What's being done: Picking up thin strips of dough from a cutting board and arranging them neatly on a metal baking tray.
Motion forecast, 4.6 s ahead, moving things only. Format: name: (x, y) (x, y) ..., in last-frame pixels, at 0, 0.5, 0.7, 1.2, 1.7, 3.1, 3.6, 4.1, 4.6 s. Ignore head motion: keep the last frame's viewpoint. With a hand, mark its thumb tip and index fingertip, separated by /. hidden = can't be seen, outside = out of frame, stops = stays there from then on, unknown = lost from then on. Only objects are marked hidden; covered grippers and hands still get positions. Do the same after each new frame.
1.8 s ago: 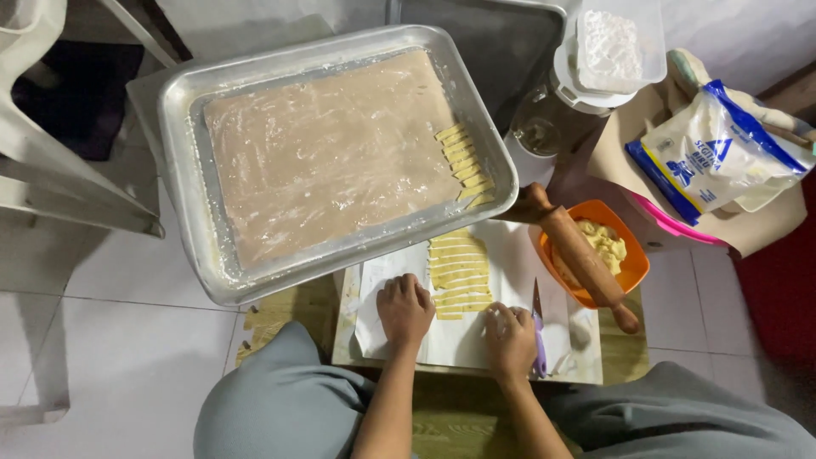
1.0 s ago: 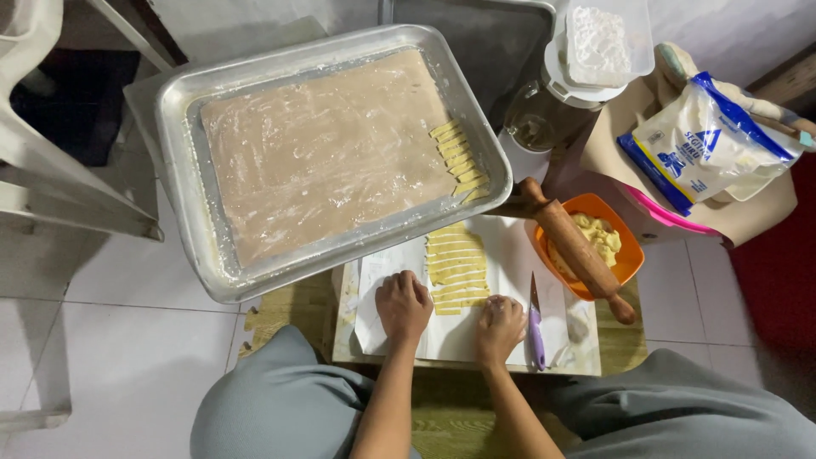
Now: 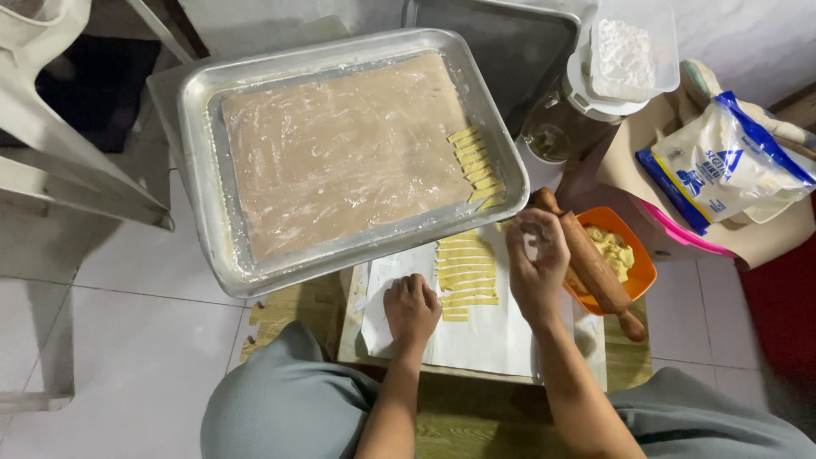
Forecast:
thin yellow dough strip: (504, 226) (453, 206) stops
thin yellow dough strip: (455, 317) (455, 317) (455, 317) (455, 317) (455, 317) (455, 317) (454, 313) (450, 262) (446, 195)
right hand: (508, 223)/(517, 214) (461, 203)/(462, 186) (471, 203)/(467, 188) (478, 205)/(475, 189) (474, 205)/(470, 192) (467, 318)/(467, 317) (464, 314)/(461, 313) (492, 244)/(489, 242) (450, 194)/(449, 183)

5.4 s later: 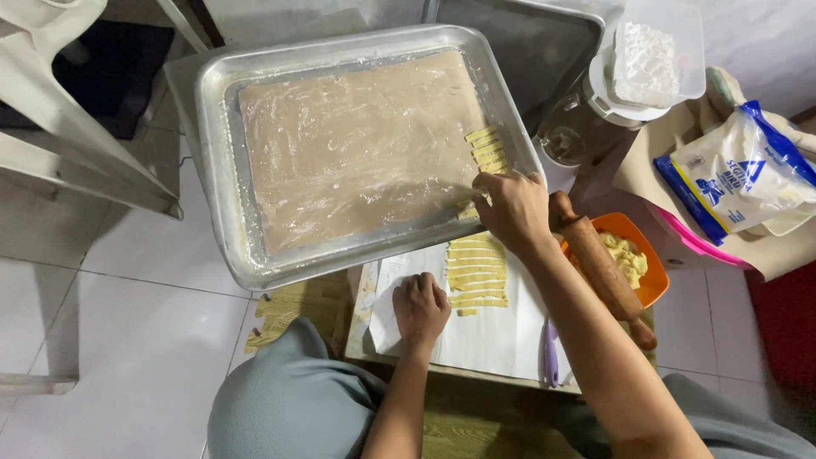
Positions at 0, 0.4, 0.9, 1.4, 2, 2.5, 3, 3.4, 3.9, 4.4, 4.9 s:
right hand: (480, 198)/(478, 190) (475, 197)/(472, 188) (458, 199)/(456, 188) (472, 197)/(472, 188) (477, 200)/(475, 189) (478, 202)/(476, 189) (483, 197)/(481, 195) (477, 200)/(478, 198) (475, 201)/(474, 198) (473, 203)/(473, 202) (490, 193)/(474, 197)

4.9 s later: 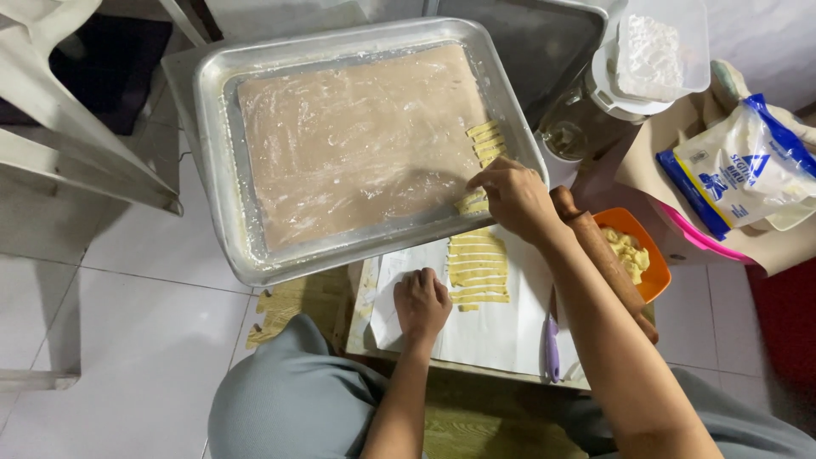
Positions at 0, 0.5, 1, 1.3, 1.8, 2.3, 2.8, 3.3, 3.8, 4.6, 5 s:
thin yellow dough strip: (471, 199) (464, 201) (455, 201) (454, 200) (457, 200) (466, 198) stops
thin yellow dough strip: (468, 307) (468, 307) (468, 307) (468, 307) (468, 307) (468, 307) (468, 307) (468, 304) (470, 293) (466, 227) (463, 187)
left hand: (436, 282)/(435, 285) (435, 281)/(433, 283) (436, 281)/(434, 284) (436, 281)/(433, 283) (436, 282)/(434, 284) (435, 281)/(432, 283) (436, 280)/(435, 281) (437, 279)/(436, 281) (443, 274)/(438, 270) (465, 266)/(464, 263) (427, 277)/(429, 279)
right hand: (490, 188)/(474, 192) (477, 201)/(460, 205) (458, 207)/(454, 208) (456, 202)/(450, 195) (460, 198)/(457, 199) (534, 254)/(531, 251) (478, 311)/(480, 307) (477, 310)/(479, 306) (481, 291)/(484, 290) (515, 238)/(522, 228) (457, 187)/(456, 174)

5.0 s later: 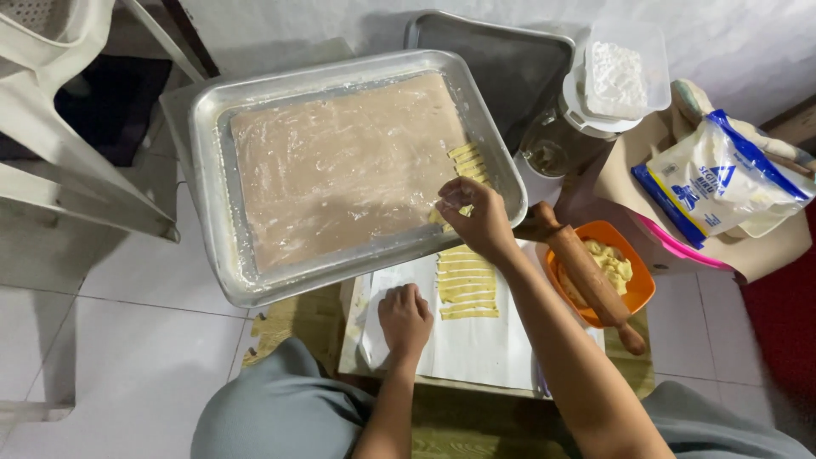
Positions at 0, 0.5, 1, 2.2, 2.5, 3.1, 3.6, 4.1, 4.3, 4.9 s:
right hand: (441, 208)/(439, 195) (455, 206)/(455, 197) (454, 206)/(453, 200) (458, 208)/(446, 210) (480, 209)/(464, 209) (468, 216)/(467, 210) (462, 214)/(464, 207) (466, 213)/(470, 209) (470, 208)/(469, 205) (470, 209)/(458, 204)

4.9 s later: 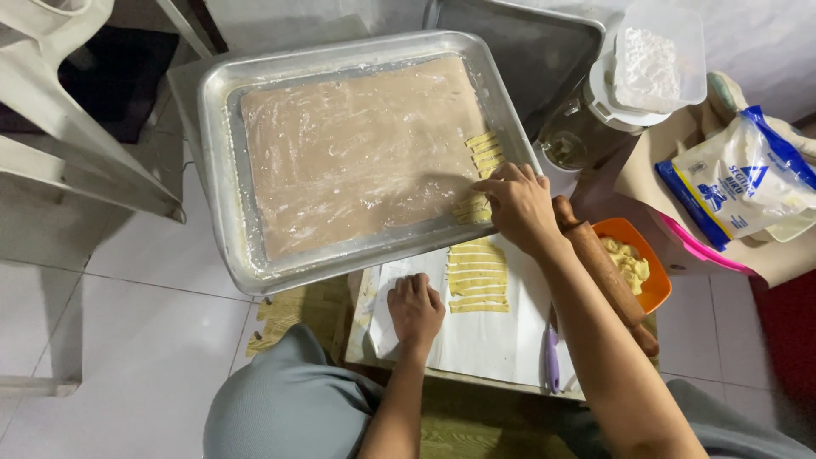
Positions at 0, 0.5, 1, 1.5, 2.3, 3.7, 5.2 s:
purple-handled knife: (552, 342) (552, 342) (552, 342) (552, 342) (552, 342) (499, 296) (497, 337)
right hand: (489, 199)/(477, 193) (489, 203)/(477, 206) (488, 200)/(477, 199) (497, 202)/(482, 197) (519, 307)/(520, 295) (487, 304)/(489, 288) (487, 359)/(487, 336)

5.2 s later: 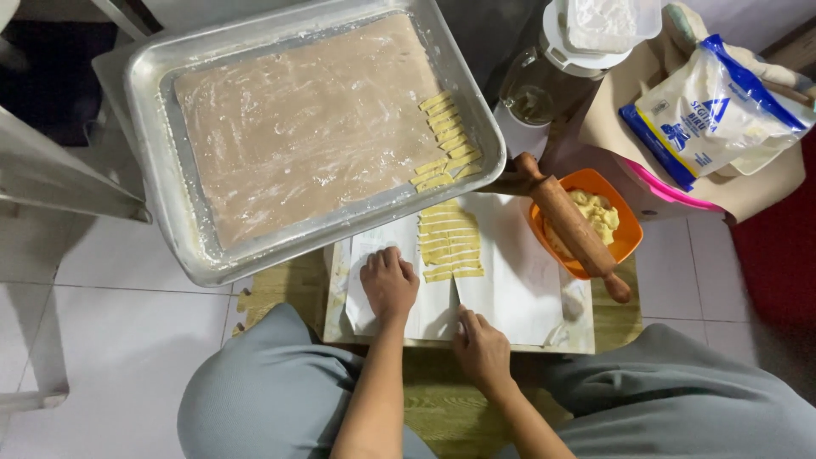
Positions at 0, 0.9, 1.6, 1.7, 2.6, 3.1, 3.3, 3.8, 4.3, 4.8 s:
purple-handled knife: (460, 310) (504, 286) stops
thin yellow dough strip: (468, 273) (468, 273) (464, 272) (464, 273) (453, 162) (438, 139) (440, 141) (439, 142) (427, 163) (427, 163)
right hand: (465, 332)/(463, 309) (484, 279)/(483, 274) (479, 276)/(479, 279) (479, 276)/(476, 275) (451, 168)/(446, 158) (437, 151)/(433, 140) (441, 157)/(439, 142) (439, 159)/(440, 142) (468, 134)/(468, 118) (459, 291)/(461, 286)

